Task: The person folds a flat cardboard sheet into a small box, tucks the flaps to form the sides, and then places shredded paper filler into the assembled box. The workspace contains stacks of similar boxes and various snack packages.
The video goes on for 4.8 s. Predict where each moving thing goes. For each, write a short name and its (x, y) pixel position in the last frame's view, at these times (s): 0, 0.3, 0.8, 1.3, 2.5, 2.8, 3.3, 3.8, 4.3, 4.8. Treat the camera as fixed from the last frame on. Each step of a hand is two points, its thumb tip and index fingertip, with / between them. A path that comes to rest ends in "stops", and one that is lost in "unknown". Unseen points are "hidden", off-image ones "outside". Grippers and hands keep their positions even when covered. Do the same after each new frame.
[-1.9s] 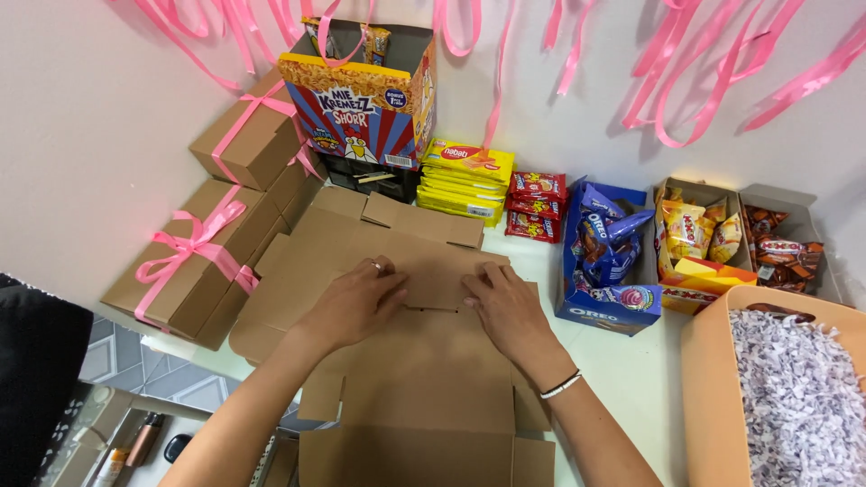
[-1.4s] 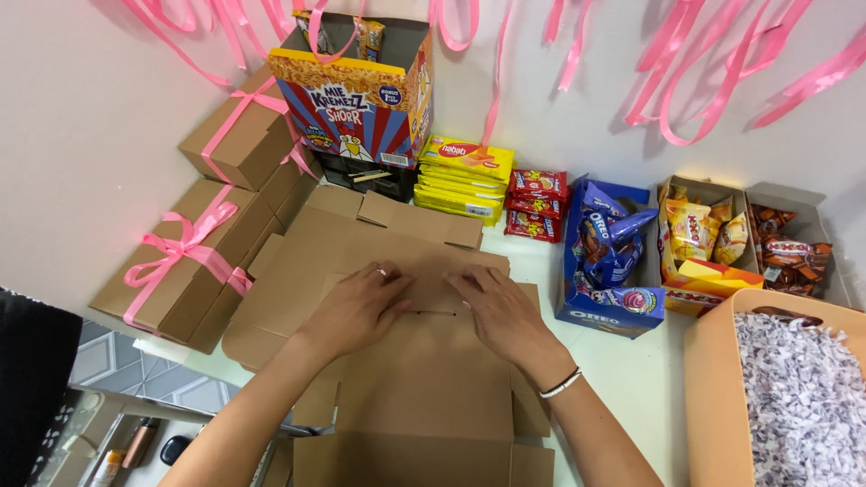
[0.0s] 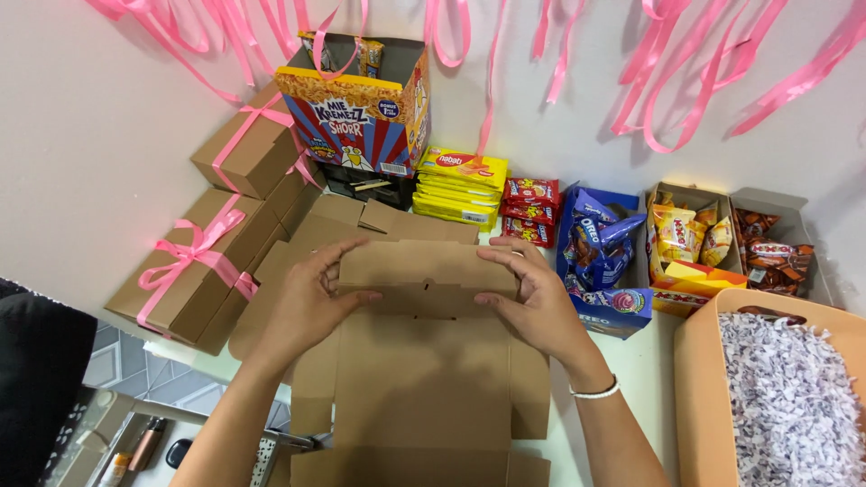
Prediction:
flat brown cardboard box sheet: (422, 403) (420, 373) (423, 388) (426, 399) (431, 404) (428, 404) (424, 401) (429, 403) stops
left hand: (375, 298)/(367, 241) (374, 292)/(373, 247) (381, 294)/(385, 280) (370, 295)/(383, 294) (367, 287)/(378, 283) (371, 288)/(383, 285) (374, 293)/(392, 286) (382, 301)/(398, 291) (362, 350)/(398, 329) (386, 340)/(392, 335)
right hand: (474, 299)/(477, 253) (477, 296)/(475, 263) (475, 292)/(469, 277) (483, 292)/(468, 289) (496, 281)/(483, 291) (475, 287)/(460, 289) (477, 290)/(458, 290) (486, 294)/(472, 301) (485, 347)/(480, 344) (486, 349)/(478, 338)

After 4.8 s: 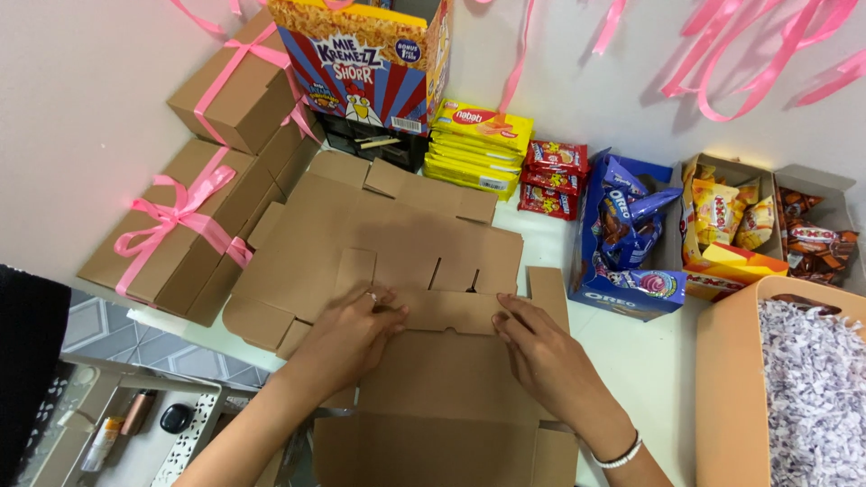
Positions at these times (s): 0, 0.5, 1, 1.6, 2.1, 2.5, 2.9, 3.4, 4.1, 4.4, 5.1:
left hand: (398, 321)/(404, 316) (406, 316)/(402, 303) (427, 325)/(418, 297) (424, 328)/(433, 306) (423, 320)/(441, 307) (422, 327)/(440, 309) (434, 331)/(437, 296) (412, 324)/(420, 302) (411, 327)/(406, 307) (405, 326)/(398, 293) (399, 325)/(384, 246)
right hand: (507, 335)/(498, 322) (479, 322)/(486, 311) (479, 324)/(479, 292) (480, 324)/(467, 302) (488, 323)/(458, 304) (489, 323)/(463, 306) (480, 324)/(474, 310) (482, 331)/(476, 307) (486, 328)/(491, 311) (493, 328)/(495, 297) (501, 291)/(520, 255)

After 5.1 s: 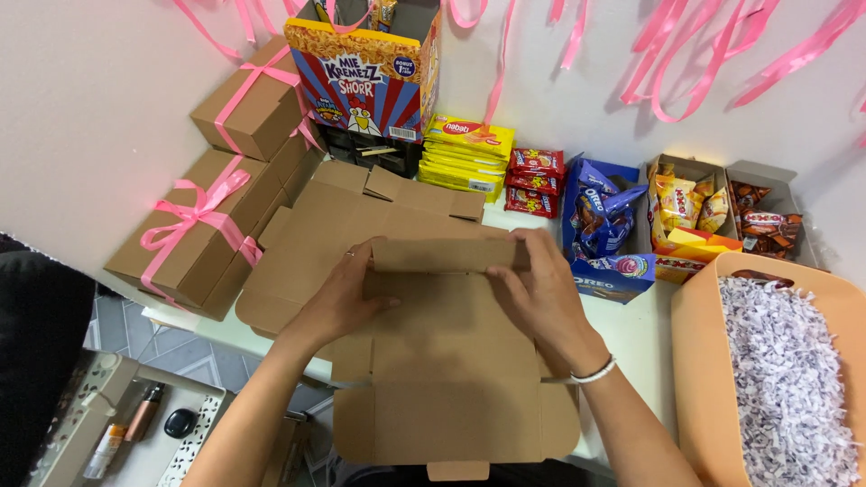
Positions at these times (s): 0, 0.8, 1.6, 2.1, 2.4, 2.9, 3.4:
flat brown cardboard box sheet: (453, 360) (445, 357) (447, 362) (439, 346) (454, 355) (458, 365) (459, 344)
left hand: (401, 303)/(386, 234) (411, 297)/(356, 234) (386, 300)/(349, 238) (378, 298)/(366, 284) (390, 289)/(380, 300) (392, 303)/(382, 314) (376, 291)/(361, 304)
right hand: (491, 269)/(507, 236) (483, 293)/(501, 251) (502, 290)/(498, 267) (522, 300)/(509, 313) (501, 286)/(520, 294) (513, 251)/(526, 283) (502, 220)/(525, 254)

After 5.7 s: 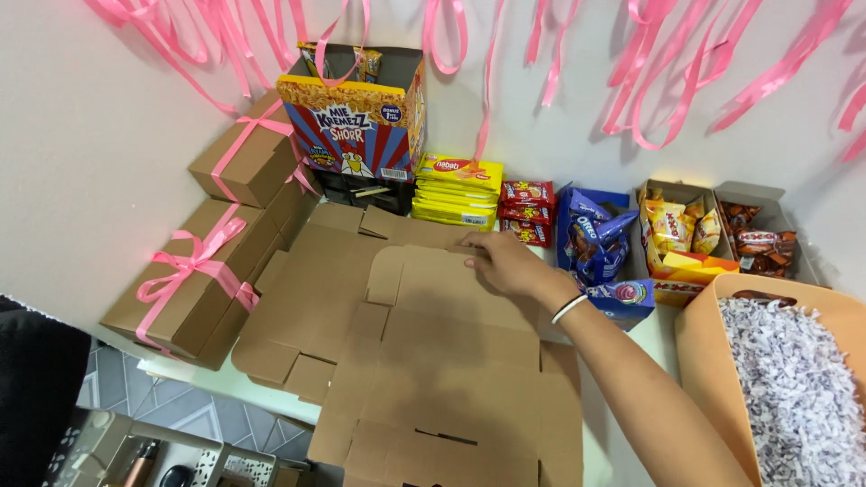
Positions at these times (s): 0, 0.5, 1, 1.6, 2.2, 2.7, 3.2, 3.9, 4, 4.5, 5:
right hand: (464, 256)/(459, 252) (465, 274)/(458, 259) (480, 277)/(471, 276) (480, 281)/(474, 271) (483, 287)/(477, 270) (479, 286)/(474, 277) (483, 288)/(475, 272) (485, 291)/(479, 270) (477, 287)/(476, 272) (508, 246)/(499, 238) (488, 266)/(493, 263)

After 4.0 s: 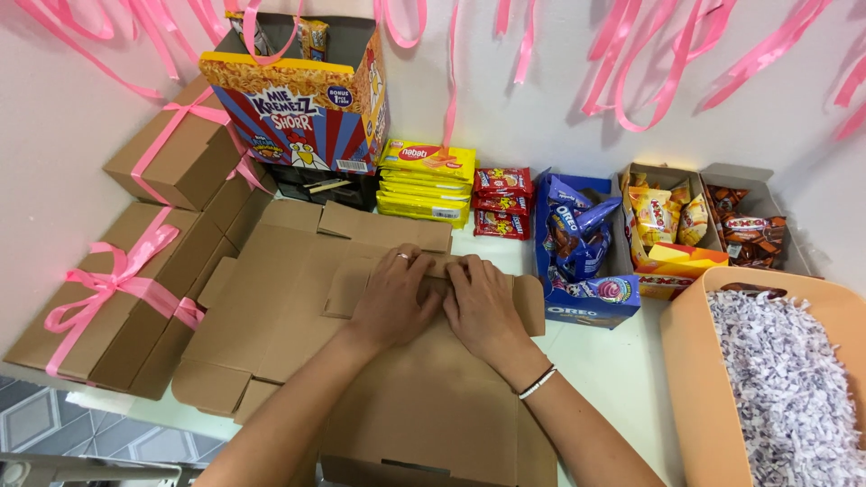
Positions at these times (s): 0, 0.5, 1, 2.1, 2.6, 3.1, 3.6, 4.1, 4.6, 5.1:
flat brown cardboard box sheet: (428, 387) (438, 388) (433, 409) (432, 416) (419, 420) (415, 430) (422, 431) (412, 423) (426, 426) (439, 406)
left hand: (434, 289)/(431, 264) (437, 269)/(437, 239) (442, 276)/(444, 253) (443, 258)/(431, 293) (431, 256)/(422, 294) (436, 259)/(416, 296) (447, 262)/(421, 300) (440, 258)/(422, 296) (475, 279)/(443, 299) (491, 249)/(452, 292)
right hand: (452, 292)/(450, 275) (482, 250)/(472, 241) (460, 275)/(466, 270) (449, 256)/(461, 283) (432, 253)/(443, 274) (432, 259)/(435, 268) (439, 256)/(447, 266) (443, 261)/(452, 270) (464, 267)/(460, 268) (566, 367)/(564, 340)

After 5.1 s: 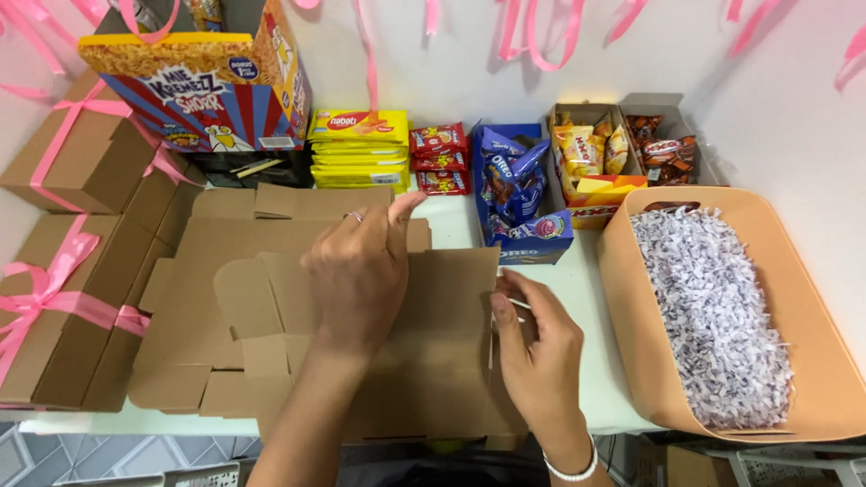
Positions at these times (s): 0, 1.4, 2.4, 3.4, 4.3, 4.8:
flat brown cardboard box sheet: (390, 354) (394, 390) (381, 365) (391, 368) (395, 373) (387, 365)
left hand: (416, 200)/(385, 248) (515, 243)/(474, 274) (484, 224)/(436, 261) (424, 274)/(393, 284) (460, 287)/(418, 302) (436, 273)/(403, 286)
right hand: (500, 298)/(500, 276) (525, 245)/(509, 306) (480, 296)/(483, 322) (581, 255)/(527, 266) (495, 264)/(510, 313) (472, 292)/(463, 308)

